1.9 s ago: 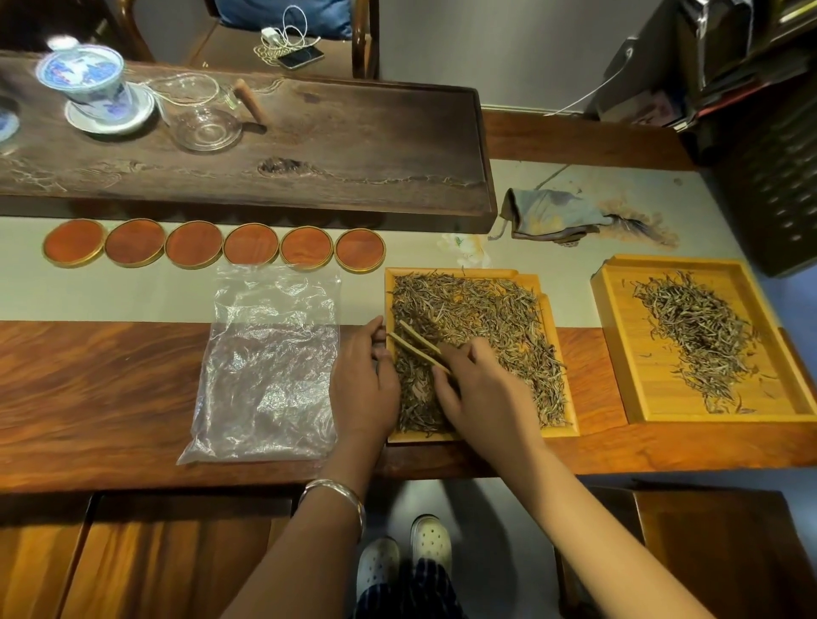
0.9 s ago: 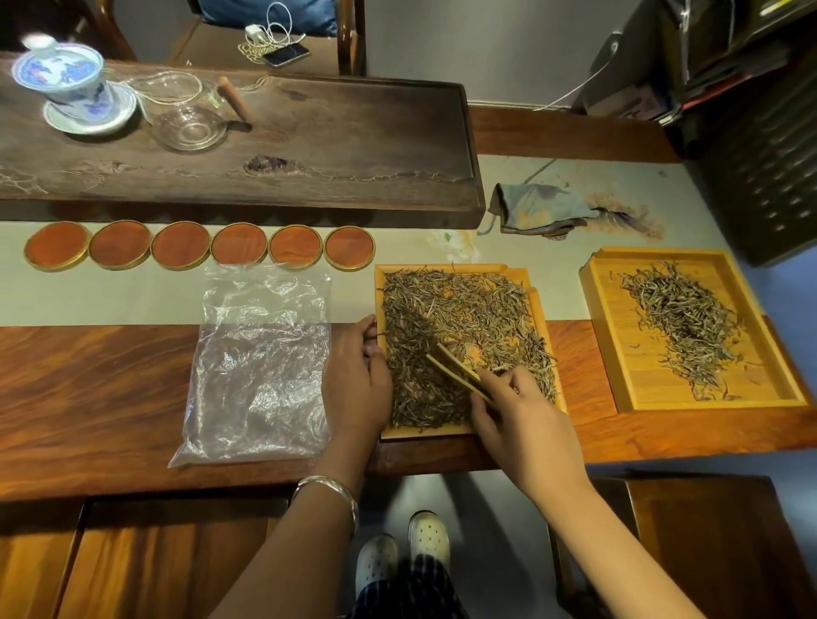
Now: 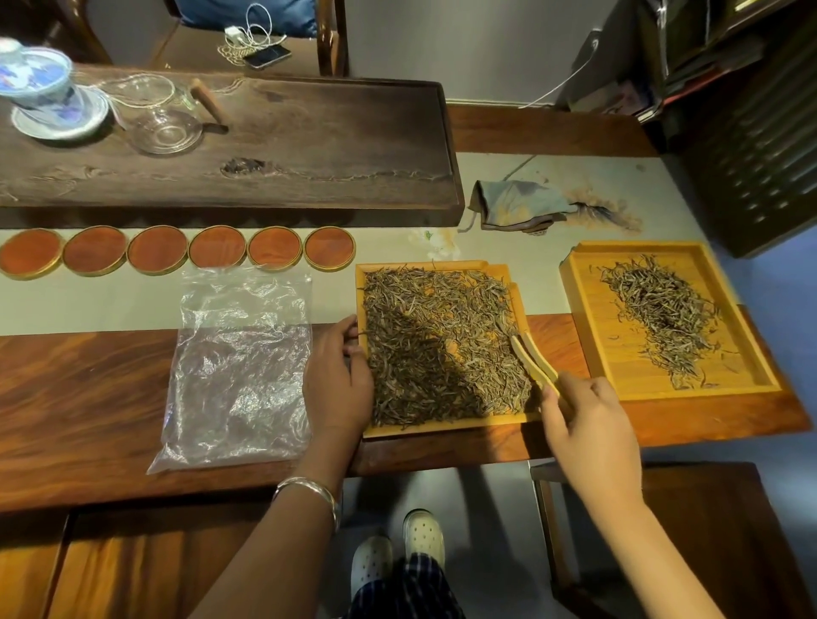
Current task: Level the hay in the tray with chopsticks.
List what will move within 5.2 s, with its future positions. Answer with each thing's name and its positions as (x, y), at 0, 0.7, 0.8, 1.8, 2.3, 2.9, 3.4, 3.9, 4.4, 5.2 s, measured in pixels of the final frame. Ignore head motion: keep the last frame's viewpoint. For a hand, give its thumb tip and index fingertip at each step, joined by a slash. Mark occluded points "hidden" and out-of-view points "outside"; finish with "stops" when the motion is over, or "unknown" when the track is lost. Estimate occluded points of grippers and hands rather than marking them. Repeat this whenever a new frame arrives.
bamboo tongs (chopsticks): (537, 365) (527, 345) (514, 351) (483, 316) (470, 312) (470, 305) (477, 362) (564, 270) (531, 274) (537, 290)
right hand: (547, 390)/(556, 373) (540, 366)/(547, 350) (526, 375)/(530, 355) (495, 329)/(499, 313) (482, 324)/(484, 310) (480, 318)/(481, 297) (491, 384)/(488, 355) (566, 280)/(579, 281) (533, 284)/(551, 280) (543, 336)/(527, 358)

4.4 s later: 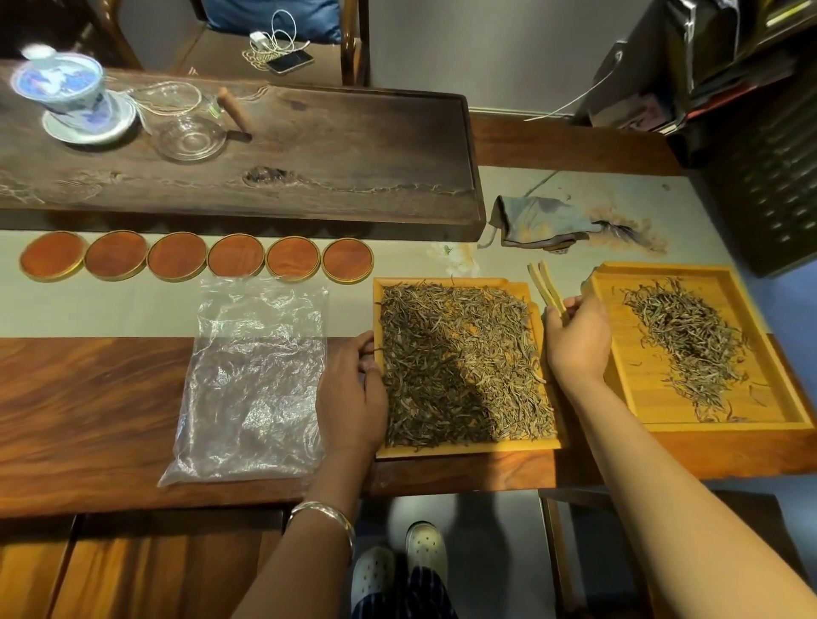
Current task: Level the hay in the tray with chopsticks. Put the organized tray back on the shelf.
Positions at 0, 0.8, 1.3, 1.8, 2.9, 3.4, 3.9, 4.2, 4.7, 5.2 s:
square bamboo tray filled with tea leaves: (463, 365) (461, 364) (465, 354) (564, 250) hidden hidden hidden hidden hidden hidden
bamboo tongs (chopsticks): (551, 295) (559, 313) (559, 313) hidden hidden hidden hidden hidden hidden hidden
left hand: (368, 360)/(371, 332) (367, 360)/(368, 333) (368, 346)/(375, 317) (433, 202)/(452, 177) unknown
right hand: (554, 305)/(572, 301) (564, 360)/(545, 382) (563, 353)/(548, 382) (702, 254)/(655, 291) unknown

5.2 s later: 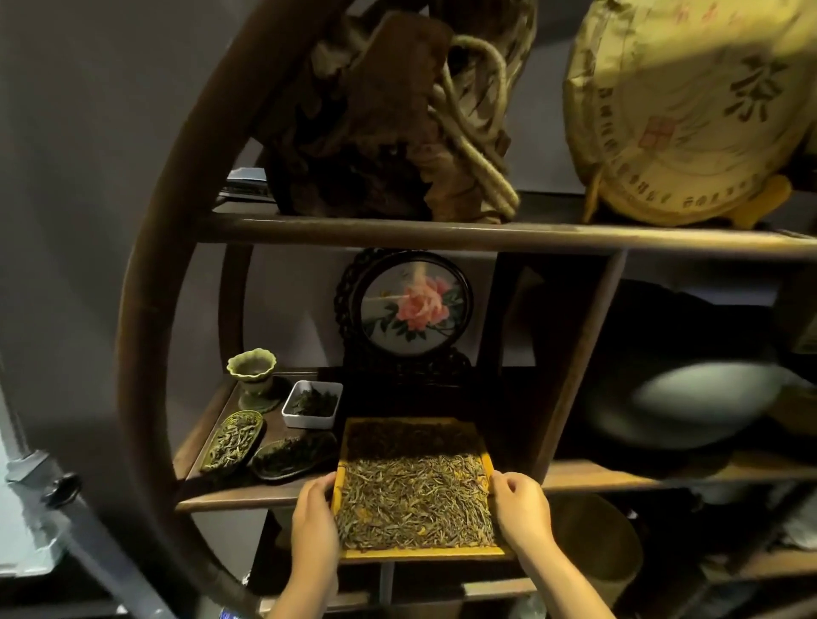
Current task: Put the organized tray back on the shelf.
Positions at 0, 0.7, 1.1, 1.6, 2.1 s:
square bamboo tray filled with tea leaves: (416, 486) (419, 478) (421, 478) (417, 461) (419, 450)
left hand: (316, 477)/(345, 473) (307, 477)/(324, 482) (363, 590)/(337, 500) (358, 535)/(346, 489) (362, 518)/(344, 472)
right hand: (496, 470)/(485, 497) (534, 487)/(501, 491) (511, 583)/(512, 532) (499, 534)/(499, 500) (496, 517)/(500, 485)

